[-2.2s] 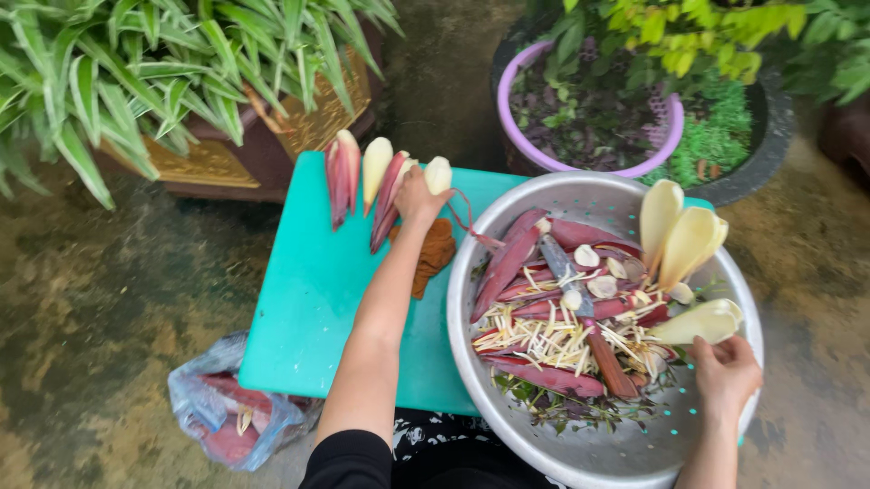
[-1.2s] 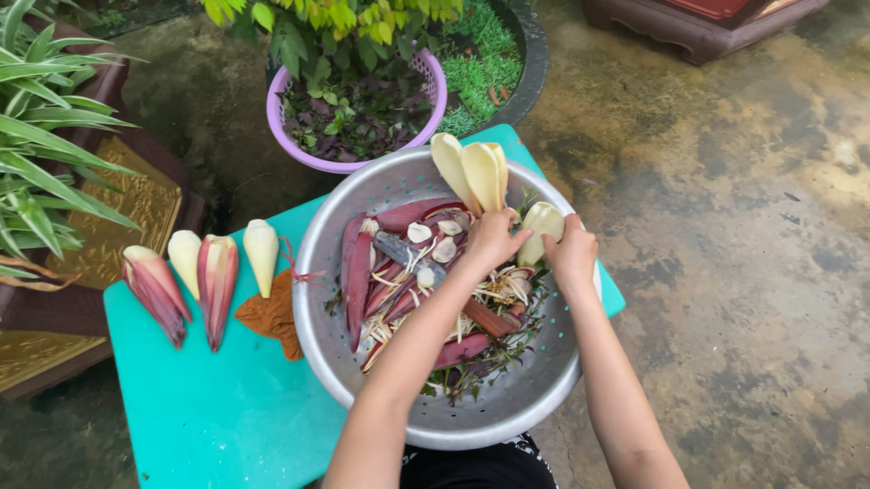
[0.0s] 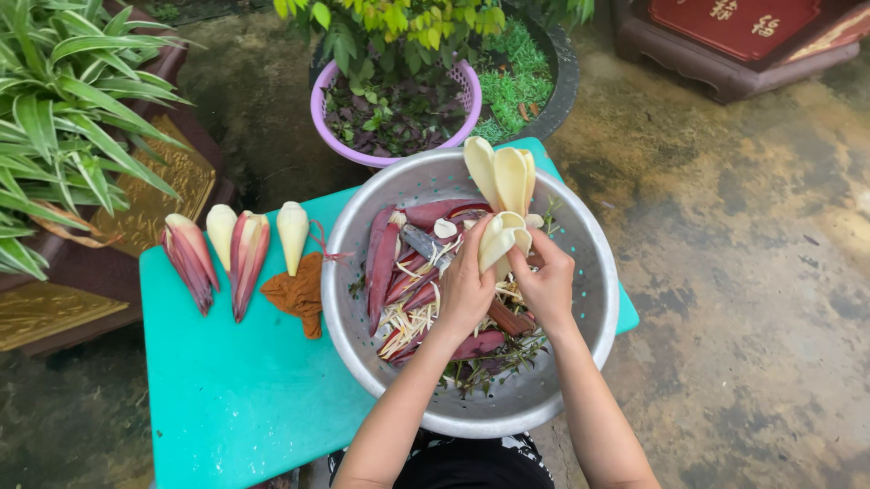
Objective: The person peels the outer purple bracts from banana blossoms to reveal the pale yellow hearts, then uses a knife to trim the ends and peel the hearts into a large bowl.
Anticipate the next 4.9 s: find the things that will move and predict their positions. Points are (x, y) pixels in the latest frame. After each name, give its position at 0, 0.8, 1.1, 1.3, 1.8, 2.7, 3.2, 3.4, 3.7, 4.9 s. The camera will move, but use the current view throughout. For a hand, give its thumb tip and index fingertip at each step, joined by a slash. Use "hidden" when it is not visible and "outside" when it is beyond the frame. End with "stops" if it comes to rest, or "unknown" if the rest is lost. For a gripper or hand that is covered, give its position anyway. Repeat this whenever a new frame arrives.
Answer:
nested pale yellow bracts: (502, 240) (464, 263) (444, 262) (443, 265) (441, 242) (427, 266) (409, 266) (410, 261) (416, 266) (455, 271)
pale yellow bract: (511, 179) (511, 179) (516, 183) (519, 183) (457, 225) hidden hidden hidden hidden hidden
pale yellow bract: (527, 177) (527, 177) (527, 177) (527, 177) (527, 177) (527, 177) (527, 177) (527, 177) (513, 184) (481, 234)
left hand: (491, 257)/(487, 214) (462, 265)/(455, 250) (446, 262)/(444, 247) (438, 260)/(444, 246) (433, 238)/(434, 217) (429, 256)/(414, 240) (400, 251)/(391, 237) (401, 248)/(376, 231) (416, 258)/(415, 239) (451, 260)/(455, 246)
right hand: (510, 245)/(515, 225) (488, 257)/(483, 245) (524, 174)/(541, 150) (526, 157)/(532, 151) (461, 230)/(467, 228) (442, 265)/(444, 248) (437, 325)/(433, 265) (449, 331)/(438, 281) (520, 205)/(524, 199) (503, 239)/(500, 223)

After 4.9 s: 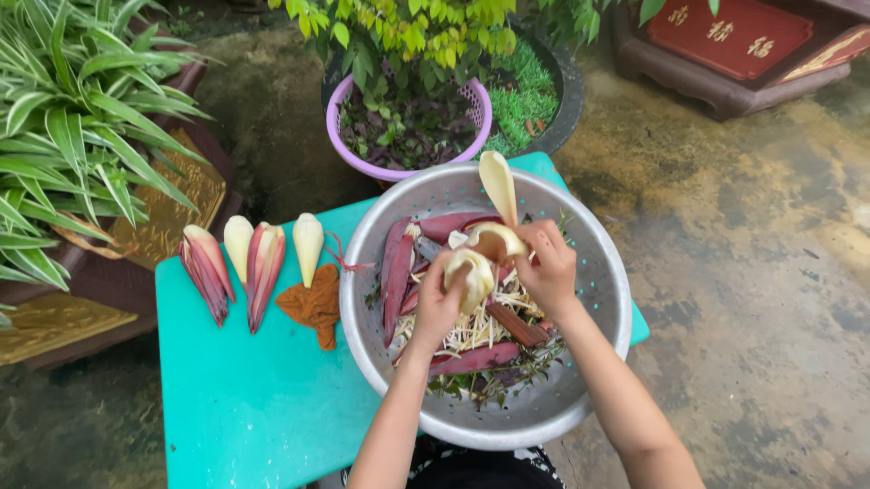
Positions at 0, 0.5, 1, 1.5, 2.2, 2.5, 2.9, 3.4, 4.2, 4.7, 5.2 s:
nested pale yellow bracts: (470, 277) (478, 262) (454, 253) (469, 256) (466, 259) (449, 262) (453, 261) (442, 257) (437, 257) (426, 258) (429, 256)
pale yellow bract: (498, 185) (498, 185) (498, 185) (498, 185) (498, 185) (498, 185) (498, 185) (498, 185) (498, 185) (490, 184) (485, 214)
left hand: (467, 266)/(470, 252) (471, 262)/(468, 242) (443, 249)/(445, 238) (460, 252)/(457, 246) (459, 255)/(460, 235) (451, 254)/(438, 241) (450, 258)/(434, 242) (446, 263)/(440, 250) (445, 265)/(429, 251) (451, 289)/(421, 243) (442, 265)/(442, 249)
right hand: (518, 246)/(515, 230) (493, 262)/(502, 234) (488, 278)/(483, 272) (487, 268)/(498, 235) (488, 271)/(481, 239) (471, 271)/(465, 244) (467, 269)/(466, 247) (456, 281)/(459, 266) (461, 276)/(463, 271) (495, 185)/(514, 177) (495, 211)/(498, 205)

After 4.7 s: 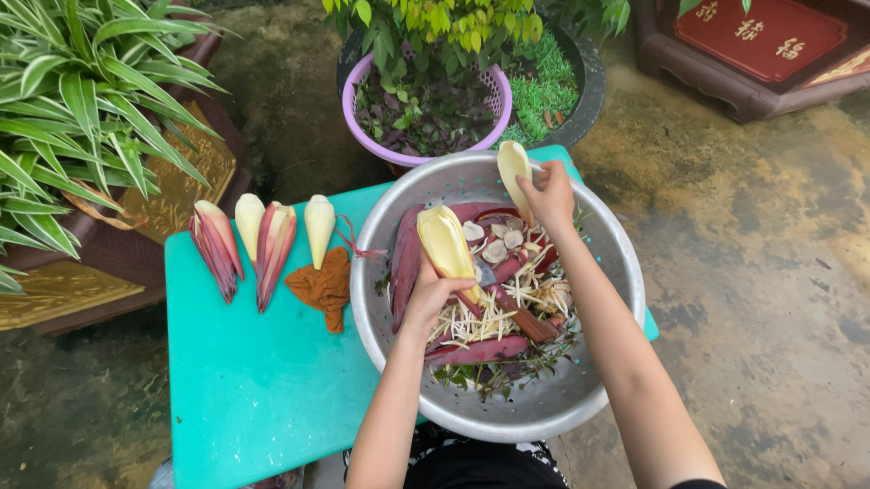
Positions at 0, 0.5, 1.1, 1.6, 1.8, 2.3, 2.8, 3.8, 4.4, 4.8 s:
nested pale yellow bracts: (447, 249) (451, 246) (449, 251) (456, 256) (460, 256) (469, 260) (478, 269) (453, 259) (462, 248) (464, 243)
pale yellow bract: (514, 177) (509, 207) (494, 251) (468, 258) hidden hidden hidden hidden hidden hidden
left hand: (471, 281)/(442, 233) (464, 256)/(463, 240) (439, 247)/(440, 228) (445, 250)/(453, 239) (456, 248)/(450, 241) (464, 251)/(459, 232) (472, 254)/(469, 241) (449, 243)/(438, 232) (463, 271)/(437, 235) (468, 264)/(428, 246)
right hand: (519, 178)/(538, 171) (519, 205)/(523, 199) (491, 245)/(491, 234) (478, 252)/(475, 234) (483, 250)/(478, 234) (493, 240)/(492, 223) (501, 236)/(499, 228) (478, 271)/(476, 240) (481, 275)/(475, 254) (480, 271)/(476, 253)

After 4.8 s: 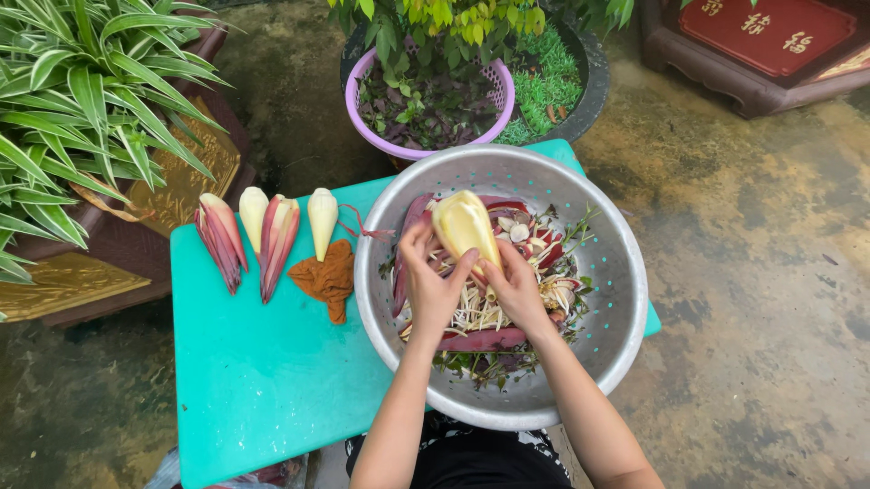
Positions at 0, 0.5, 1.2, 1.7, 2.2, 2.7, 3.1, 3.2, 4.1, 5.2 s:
nested pale yellow bracts: (466, 232) (454, 248) (459, 255) (414, 252) (296, 219) (310, 216) (320, 235) (331, 246) (463, 261) (494, 253)
nested purple bracts: (277, 243) (277, 243) (277, 243) (277, 243) (277, 243) (277, 243) (277, 243) (277, 243) (299, 216) (465, 242)
left hand: (470, 252)/(430, 234) (454, 239)/(441, 219) (457, 251)/(450, 229) (440, 277)/(406, 225) (317, 238)/(279, 226) (329, 234)/(287, 216) (311, 247)/(301, 241) (318, 253)/(308, 248) (295, 225)/(280, 223) (462, 236)/(459, 217)
right hand: (483, 260)/(478, 242) (466, 267)/(472, 251) (469, 262)/(475, 244) (468, 264)/(458, 251) (478, 288)/(469, 283) (476, 291)/(468, 287) (406, 270)/(399, 265) (379, 271)/(376, 256) (464, 262)/(453, 251) (494, 251)/(499, 234)

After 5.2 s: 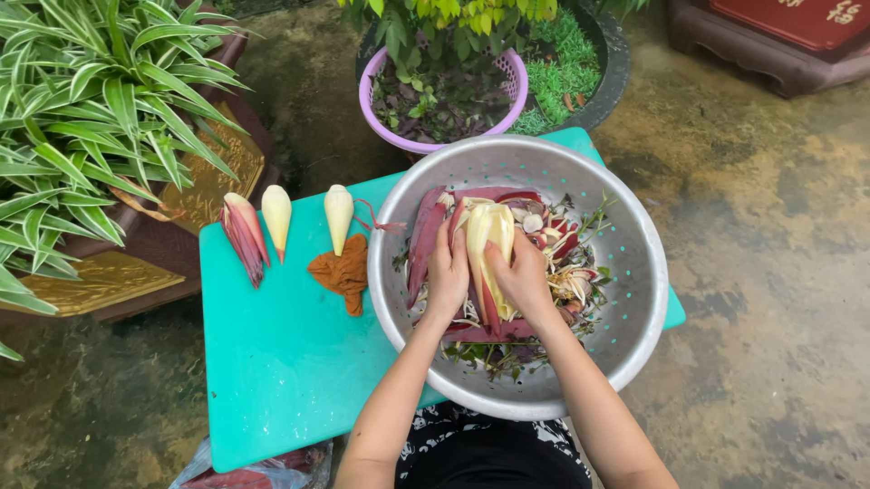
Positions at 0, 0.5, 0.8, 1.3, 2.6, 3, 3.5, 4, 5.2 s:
nested pale yellow bracts: (491, 247) (478, 239) (470, 233) (451, 237) (490, 247) (479, 248) (467, 251) (469, 242) (419, 246)
nested purple bracts: (461, 238) (457, 247) (458, 250) hidden (494, 286) (479, 280) (477, 280) (473, 278) (441, 264)
left hand: (459, 232)/(456, 214) (465, 257)/(455, 222) (476, 271)/(450, 222) (446, 237)/(430, 218) (469, 237)/(467, 225) (482, 272)/(450, 237) (469, 266)/(450, 237) (470, 266)/(440, 230) (443, 254)/(410, 225)
right hand: (491, 245)/(496, 229) (489, 247)/(500, 219) (481, 242)/(495, 213) (460, 270)/(478, 216) (499, 253)/(501, 245) (492, 256)/(495, 245) (491, 279)/(491, 242) (486, 277)/(491, 268) (466, 299)/(473, 262)

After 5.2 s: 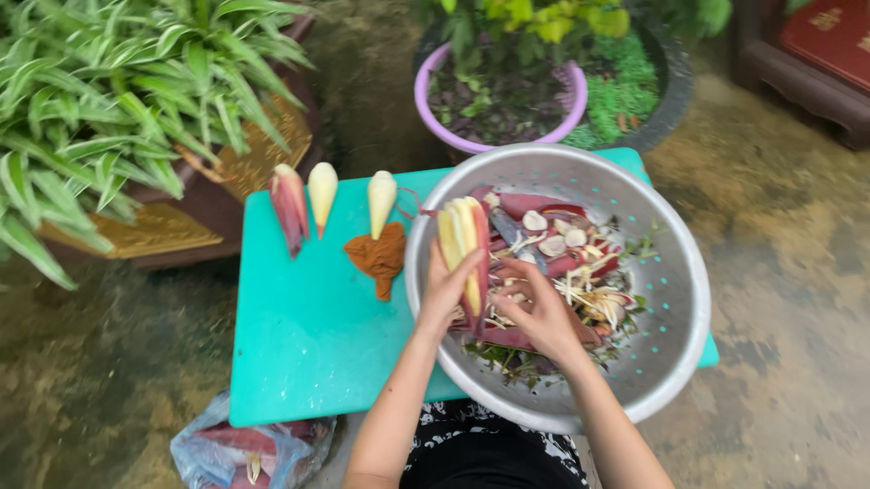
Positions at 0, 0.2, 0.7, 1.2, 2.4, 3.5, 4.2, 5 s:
nested pale yellow bracts: (461, 244) (356, 228) (336, 185) (321, 194) stops
nested purple bracts: (480, 265) (377, 245) (323, 178) (313, 204) stops
whole purple banana blossom: hidden hidden hidden hidden (237, 454) outside (287, 348) (497, 253)
knife with wooden handle: (534, 276) (534, 276) (534, 276) (534, 276) hidden hidden (479, 261) (598, 305)
left hand: (481, 255)/(450, 223) (397, 243)/(339, 211) (360, 205)/(317, 181) (313, 231)/(298, 211) (231, 423)/(211, 426) outside (241, 402)/(214, 383) (457, 247)/(460, 242)
right hand: (498, 303)/(509, 267) (509, 304)/(505, 291) (495, 312)/(491, 307) (446, 302)/(442, 296) (282, 323)/(274, 325) (298, 351)/(292, 353) (495, 287)/(496, 271) (608, 339)/(617, 307)

